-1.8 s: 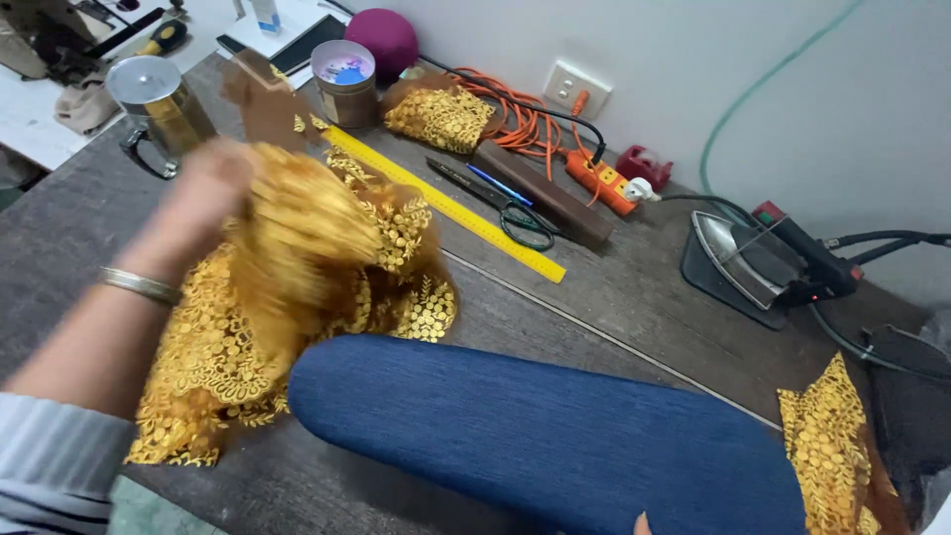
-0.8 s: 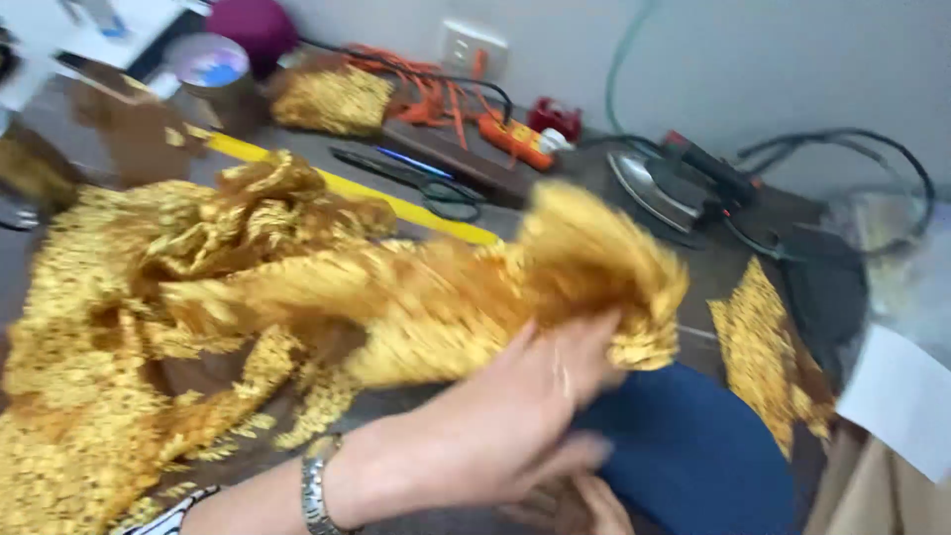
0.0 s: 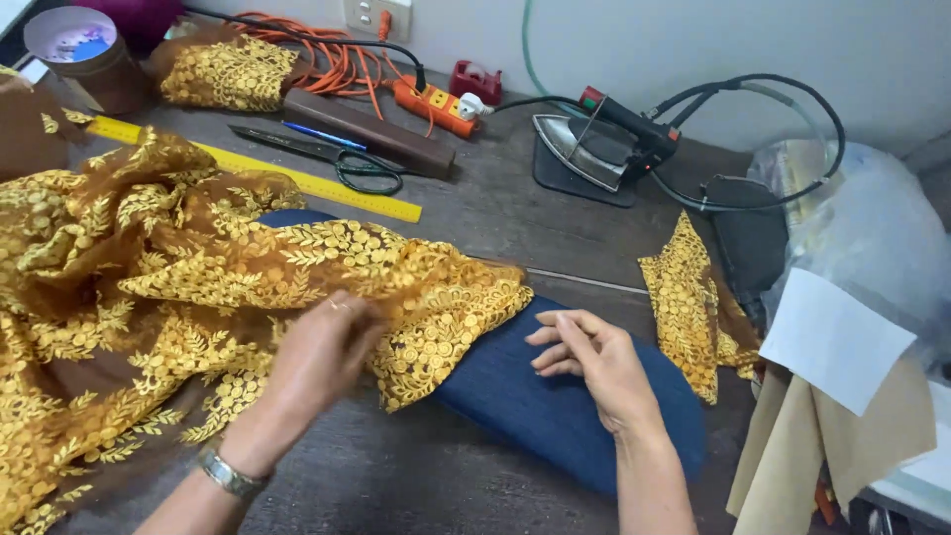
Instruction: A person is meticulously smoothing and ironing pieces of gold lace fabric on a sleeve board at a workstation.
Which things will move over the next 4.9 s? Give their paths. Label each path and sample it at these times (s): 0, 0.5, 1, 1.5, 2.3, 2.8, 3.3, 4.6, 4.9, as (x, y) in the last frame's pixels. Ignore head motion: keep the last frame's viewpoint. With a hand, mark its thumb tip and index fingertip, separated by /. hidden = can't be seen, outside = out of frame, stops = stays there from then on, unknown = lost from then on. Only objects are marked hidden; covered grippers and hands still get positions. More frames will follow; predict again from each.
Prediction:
sheer gold lace panel: (394, 297) (412, 320) (295, 388) (359, 278) (406, 361) (404, 364) (487, 383) (452, 424) (452, 424)
left hand: (385, 347)/(381, 329) (456, 468)/(456, 469) (137, 314)/(219, 296) (343, 392)/(385, 387) (393, 380)/(397, 332) (368, 350)/(380, 348) (441, 407)/(446, 392) (411, 349)/(409, 330) (410, 344)/(424, 305)
right hand: (558, 316)/(540, 315) (460, 263)/(468, 243) (431, 496)/(430, 495) (469, 269)/(420, 272) (658, 327)/(640, 316) (560, 322)/(559, 325) (668, 389)/(661, 389) (581, 428)/(572, 403) (585, 410)/(572, 401)

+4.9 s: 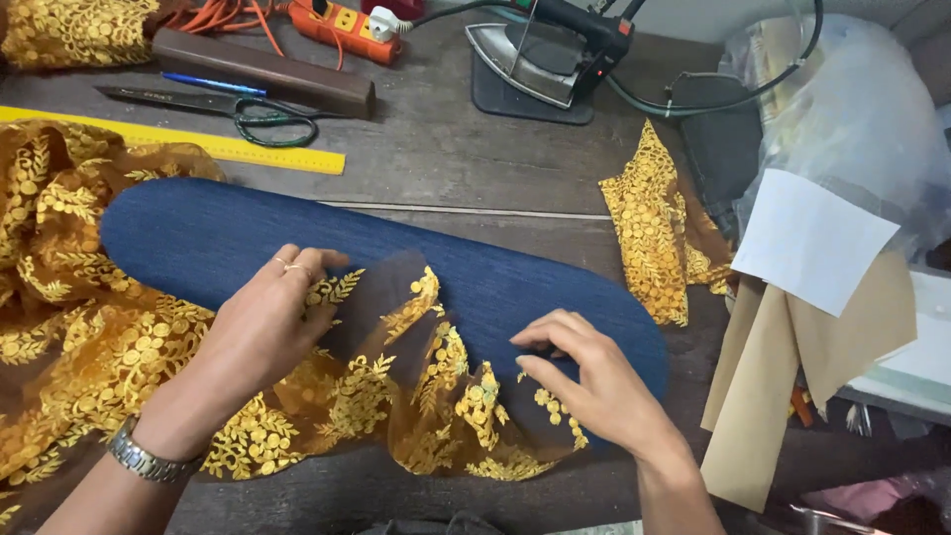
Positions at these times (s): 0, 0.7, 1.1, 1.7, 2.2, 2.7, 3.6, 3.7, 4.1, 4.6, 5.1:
sheer gold lace panel: (379, 394) (393, 393) (400, 414) (414, 446) (474, 524) (449, 399) (437, 472) (423, 498) (334, 527) outside outside
left hand: (328, 312)/(339, 266) (356, 329)/(389, 254) (447, 326)/(447, 307) (401, 345)/(402, 346) (452, 296)/(420, 332) (440, 254)/(430, 251) (453, 377)/(444, 353) (445, 435)/(437, 397) (335, 532)/(353, 526) outside outside
right hand: (522, 359)/(511, 350) (562, 360)/(567, 360) (568, 380)/(568, 374) (568, 374)/(562, 363) (707, 445)/(716, 432) (607, 270)/(594, 285) (609, 408)/(619, 402) (606, 448)/(613, 442) outside outside outside

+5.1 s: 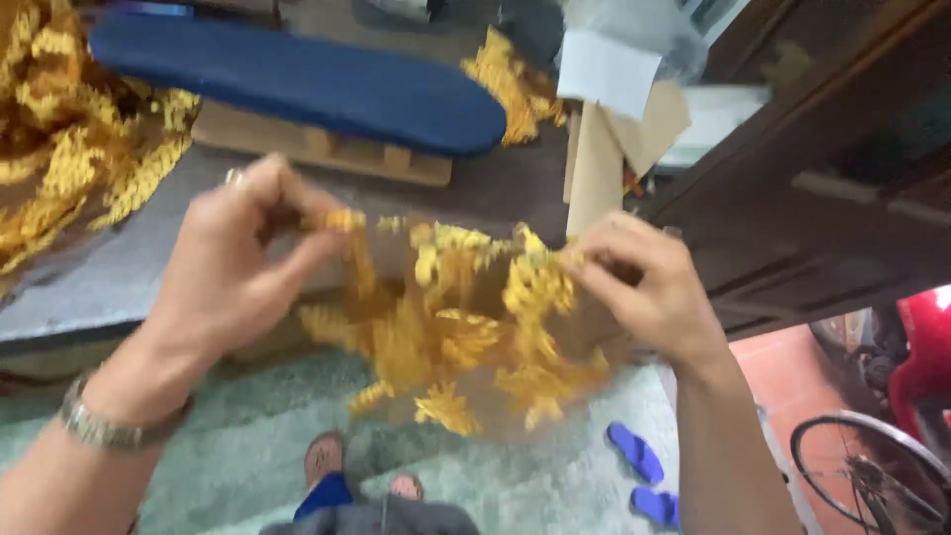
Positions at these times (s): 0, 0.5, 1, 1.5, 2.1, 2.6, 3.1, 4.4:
sheer gold lace panel: (453, 334) (373, 294) (341, 268) (326, 257) (304, 244) (293, 249) (347, 90) (368, 124)
left hand: (342, 259)/(324, 249) (236, 175)/(194, 165) (203, 156)/(255, 166) (209, 149)/(254, 159) (186, 187)/(224, 188) (150, 274)/(222, 277) outside (316, 55)/(328, 57)
right hand: (576, 276)/(575, 283) (526, 216)/(524, 211) (477, 177)/(474, 176) (478, 217)/(422, 206) (461, 224)/(404, 211) (469, 297)/(411, 282) (454, 27)/(435, 23) (445, 53)/(437, 48)

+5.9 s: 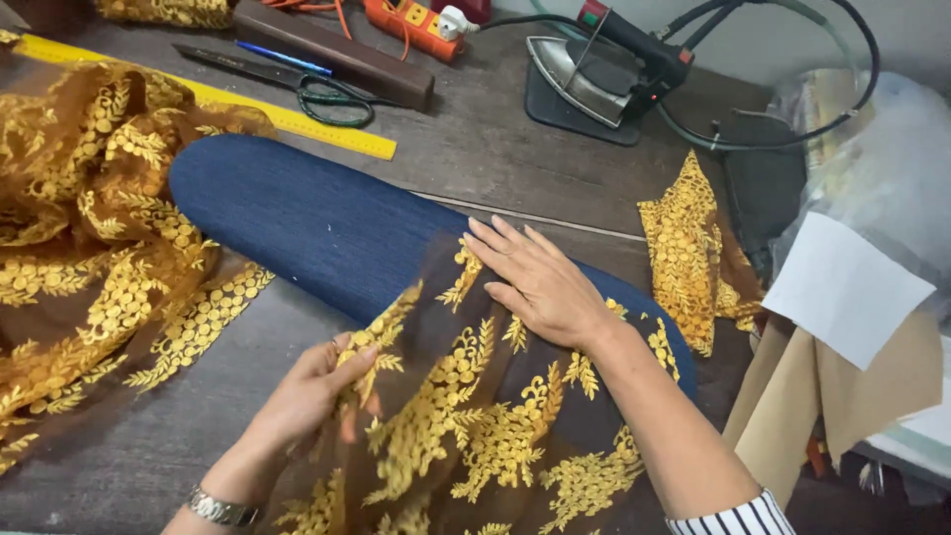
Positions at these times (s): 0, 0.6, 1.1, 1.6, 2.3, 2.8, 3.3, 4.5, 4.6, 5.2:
sheer gold lace panel: (461, 416) (502, 426) (498, 412) (489, 403) (485, 395) (483, 399) (482, 405) (501, 391) (493, 392) (488, 384)
left hand: (378, 350)/(378, 365) (382, 361)/(384, 355) (400, 326)/(395, 346) (371, 337)/(368, 363) (348, 306)/(359, 342) (440, 410)/(400, 397) (379, 385)/(379, 424) (491, 305)/(484, 275) (472, 274)/(464, 246) (430, 264)/(443, 240)
right hand: (486, 284)/(463, 237) (499, 301)/(464, 278) (469, 266)/(468, 243) (479, 245)/(491, 240) (479, 238)/(471, 237) (474, 242)/(465, 240) (477, 241)/(468, 239) (479, 237)/(470, 231) (480, 233)/(470, 229) (483, 241)/(468, 233)

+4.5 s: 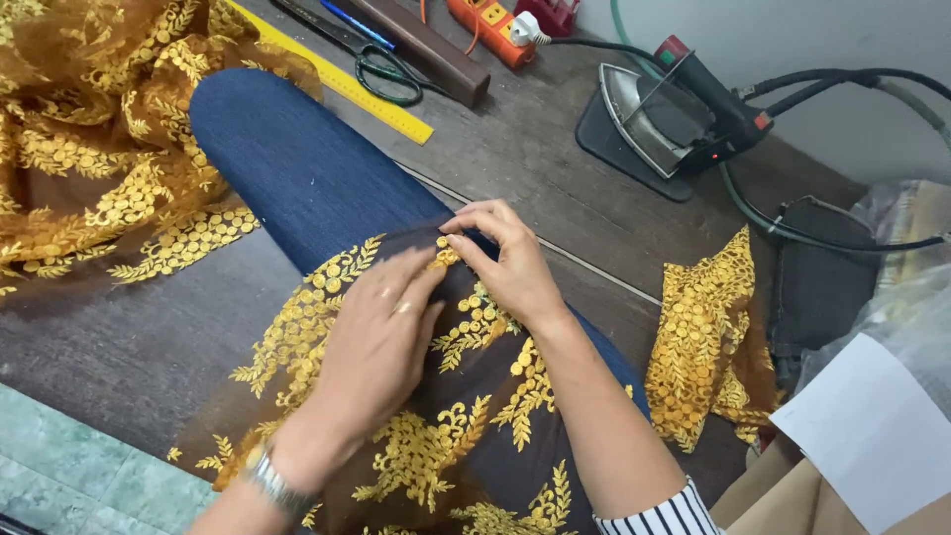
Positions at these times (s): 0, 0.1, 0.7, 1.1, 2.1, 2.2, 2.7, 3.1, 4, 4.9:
left hand: (437, 309)/(442, 276) (433, 272)/(436, 242) (399, 250)/(420, 230) (455, 328)/(462, 307) (425, 413)/(411, 416) (412, 412)/(414, 410) (396, 392)/(379, 378) (394, 385)/(378, 371) (385, 370)/(383, 371) (386, 360)/(387, 349)

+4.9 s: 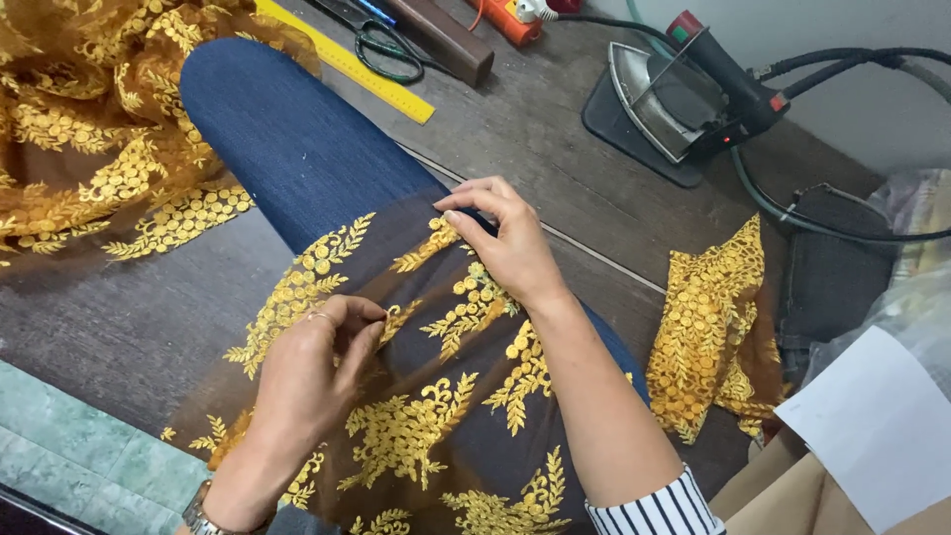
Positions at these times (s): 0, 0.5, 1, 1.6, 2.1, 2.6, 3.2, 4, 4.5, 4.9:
sheer gold lace panel: (409, 372) (406, 368) (401, 370) (417, 372) (418, 379) (416, 389) (409, 387) (401, 396) (394, 411) (399, 410)
left hand: (380, 332)/(381, 322) (395, 344)/(365, 316) (380, 359)/(365, 331) (427, 307)/(421, 262) (502, 313)/(486, 250) (474, 311)/(480, 272) (400, 327)/(400, 314) (384, 398)/(365, 403) (519, 512)/(491, 512) (484, 489)/(466, 506)
right hand: (448, 214)/(437, 208) (449, 212)/(437, 207) (446, 212)/(434, 207) (448, 210)/(436, 205) (456, 207)/(439, 206) (523, 192)/(491, 175) (457, 299)/(432, 243) (452, 306)/(429, 248) (457, 306)/(430, 251) (460, 309)/(435, 251)

